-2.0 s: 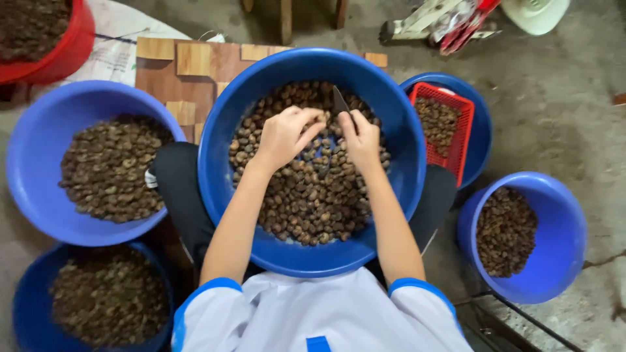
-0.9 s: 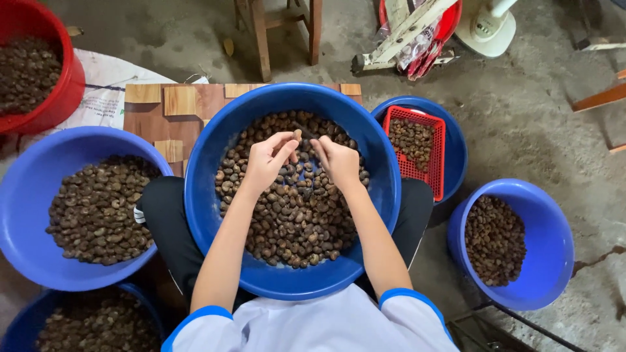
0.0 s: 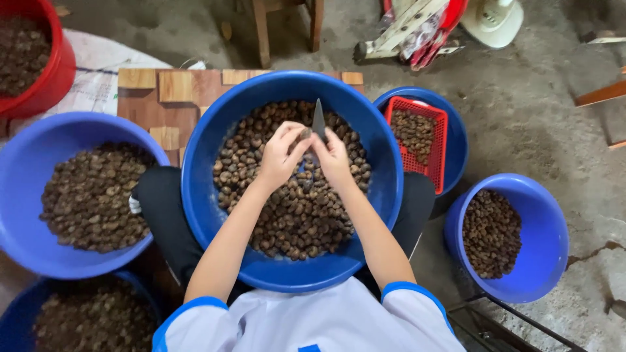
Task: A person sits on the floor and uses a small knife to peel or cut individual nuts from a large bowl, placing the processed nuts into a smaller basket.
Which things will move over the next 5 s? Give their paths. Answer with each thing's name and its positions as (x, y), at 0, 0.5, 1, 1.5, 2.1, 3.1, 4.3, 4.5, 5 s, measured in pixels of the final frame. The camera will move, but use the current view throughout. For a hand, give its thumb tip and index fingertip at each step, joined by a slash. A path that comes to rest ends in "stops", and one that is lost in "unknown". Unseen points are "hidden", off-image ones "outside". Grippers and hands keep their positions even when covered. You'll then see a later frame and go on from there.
small knife with dark blade: (319, 122) (311, 125) (341, 113) (446, 113) (371, 108) (330, 125) (329, 116) (326, 133) (325, 128)
brown cashew nut: (306, 134) (301, 129) (329, 144) hidden hidden hidden hidden hidden hidden
brown cashew nut: hidden hidden hidden hidden (323, 137) (317, 124) (309, 124) (311, 129) (322, 141)
left hand: (310, 140)/(310, 135) (305, 135)/(295, 144) (323, 148)/(323, 148) (342, 188)/(348, 184) (328, 141)/(320, 136) (313, 127)/(321, 134) (309, 129)/(312, 127) (310, 131)/(312, 133) (323, 149)/(319, 141)
right hand: (312, 134)/(306, 135) (316, 133)/(324, 149) (327, 131)/(331, 129) (426, 109)/(439, 108) (359, 114)/(362, 117) (332, 129)/(330, 141) (330, 130)/(325, 134) (321, 135)/(334, 146) (316, 140)/(323, 137)

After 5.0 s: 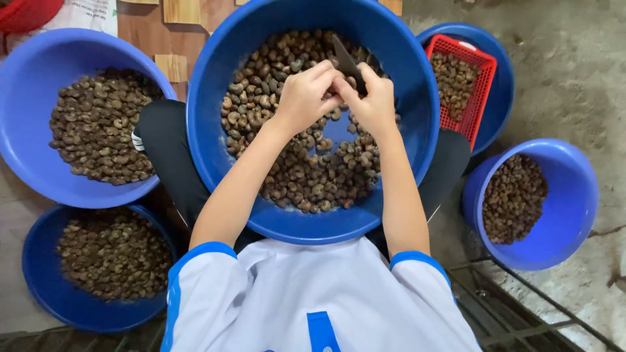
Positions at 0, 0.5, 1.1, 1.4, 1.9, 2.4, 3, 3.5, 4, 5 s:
small knife with dark blade: (350, 66) (495, 61) (409, 50) (396, 51) (377, 50) (363, 54) (358, 49) (369, 43) (340, 67) (370, 50)
brown cashew nut: hidden hidden hidden (372, 88) (352, 59) (333, 56) (341, 71) (332, 58) (327, 58) hidden
left hand: (345, 93)/(341, 82) (359, 146)/(368, 139) (361, 150)/(366, 142) (368, 99)/(371, 91) (346, 68)/(353, 67) (333, 68)/(329, 53) (340, 77)/(342, 65) (331, 63)/(334, 82) (324, 65)/(322, 87) (304, 72)/(298, 62)
right hand: (338, 81)/(346, 78) (477, 50)/(491, 53) (397, 54)/(401, 61) (380, 66)/(384, 67) (383, 59)/(371, 75) (358, 64)/(364, 81) (351, 68)/(343, 64) (364, 57)/(352, 71) (345, 71)/(341, 79) (371, 55)/(365, 76)

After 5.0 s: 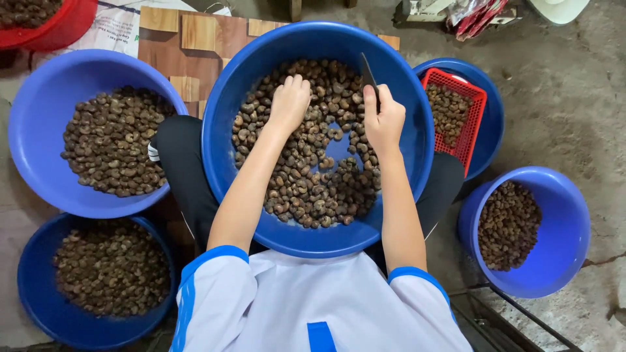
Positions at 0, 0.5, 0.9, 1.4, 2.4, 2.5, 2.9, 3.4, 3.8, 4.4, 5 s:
small knife with dark blade: (371, 80) (346, 83) (366, 75) (484, 111) (345, 85) (353, 80) (342, 88) (367, 81) (368, 77) (354, 78) (499, 92)
brown cashew nut: hidden (327, 75) (353, 99) hidden hidden hidden hidden hidden hidden hidden hidden
brown cashew nut: hidden hidden hidden hidden (331, 80) (327, 72) (325, 71) (346, 91) (352, 98) (343, 76) hidden
left hand: (308, 97)/(303, 89) (323, 71)/(328, 89) (355, 102)/(352, 97) (330, 113)/(321, 101) (336, 88)/(332, 100) (330, 78)/(325, 103) (321, 76)/(326, 98) (346, 96)/(335, 98) (344, 101)/(350, 115) (337, 83)/(341, 87) (342, 128)/(343, 119)
right hand: (371, 85)/(366, 103) (353, 94)/(353, 113) (360, 91)/(353, 95) (470, 85)/(493, 97) (351, 92)/(355, 111) (359, 90)/(360, 108) (344, 96)/(352, 103) (361, 90)/(359, 102) (357, 90)/(353, 100) (357, 92)/(359, 98) (477, 79)/(504, 88)

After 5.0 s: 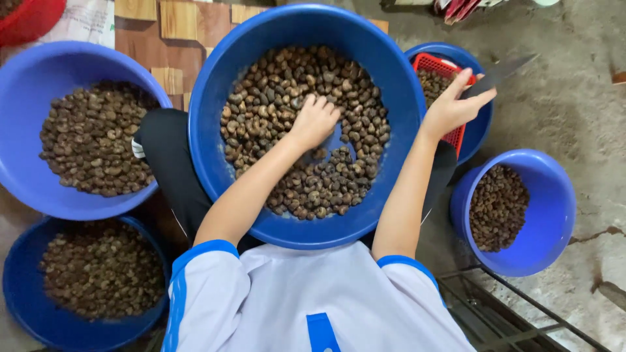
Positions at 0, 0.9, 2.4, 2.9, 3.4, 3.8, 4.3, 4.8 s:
small knife with dark blade: (489, 80) (354, 67) (347, 75) (333, 82) (344, 75) (347, 75) (337, 88) (444, 71)
brown cashew nut: hidden (334, 85) (332, 92) (321, 73) (320, 92) (331, 89) (323, 81) hidden
left hand: (333, 121)/(334, 112) (329, 79)/(338, 92) (339, 100)/(330, 97) (320, 80)/(319, 73) (321, 97)/(319, 89) (334, 96)/(333, 92) (323, 91)/(325, 86) (302, 83)/(287, 65)
right hand: (467, 67)/(494, 76) (341, 83)/(340, 87) (337, 86)/(335, 96) (335, 89)/(340, 102) (338, 83)/(335, 86) (341, 88)/(333, 104) (340, 97)/(345, 97) (422, 65)/(424, 68)

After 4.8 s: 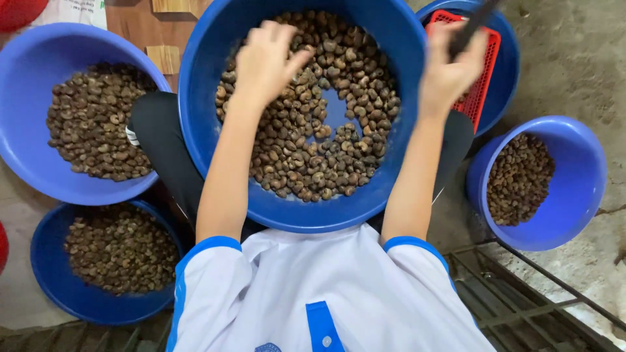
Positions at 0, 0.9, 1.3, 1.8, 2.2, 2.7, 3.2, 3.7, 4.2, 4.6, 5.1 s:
small knife with dark blade: (469, 29) (354, 38) (333, 44) (352, 38) (332, 50) (332, 51) (363, 34) (340, 51) (334, 52) (352, 37) (357, 34)
brown cashew nut: hidden hidden hidden (334, 48) (316, 32) (316, 39) (343, 61) (326, 41) (320, 38) (336, 64) (329, 44)
left hand: (307, 49)/(289, 29) (343, 72)/(334, 88) (298, 77)/(287, 63) (329, 61)/(336, 40) (312, 46)/(314, 39) (315, 51)/(311, 49) (338, 69)/(333, 54) (324, 50)/(331, 56) (318, 47)/(320, 46) (333, 69)/(331, 61) (327, 54)/(331, 47)
right hand: (443, 24)/(446, 27) (351, 52)/(359, 31) (327, 53)/(332, 51) (339, 52)/(338, 47) (339, 60)/(347, 69) (341, 61)/(350, 70) (356, 52)/(345, 63) (346, 59)/(345, 67) (340, 58)/(350, 76) (344, 60)/(341, 68) (353, 50)/(348, 58)

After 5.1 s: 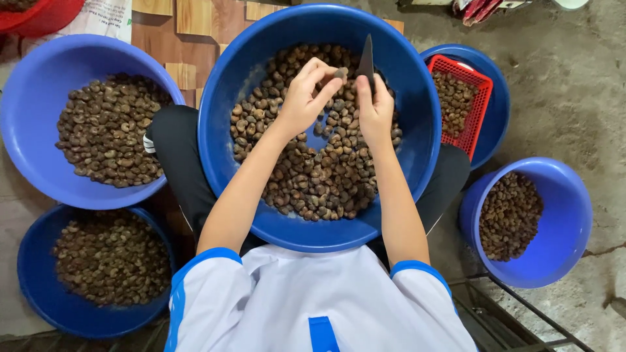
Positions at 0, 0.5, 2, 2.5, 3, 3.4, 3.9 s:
small knife with dark blade: (366, 66) (354, 70) (350, 74) (349, 76) (363, 73) (367, 70) (356, 76)
brown cashew nut: (341, 73) (344, 75) (332, 63) (333, 68) (345, 90) (340, 78) (338, 72)
left hand: (339, 82)/(343, 76) (337, 80)/(341, 79) (324, 71)/(335, 73) (327, 74)/(335, 77) (339, 96)/(342, 84) (338, 88)/(336, 77) (333, 84)/(332, 71)
right hand: (362, 80)/(356, 87) (359, 81)/(366, 92) (352, 85)/(358, 91) (351, 85)/(360, 102) (351, 83)/(351, 93) (364, 79)/(359, 86) (360, 88)/(366, 99)

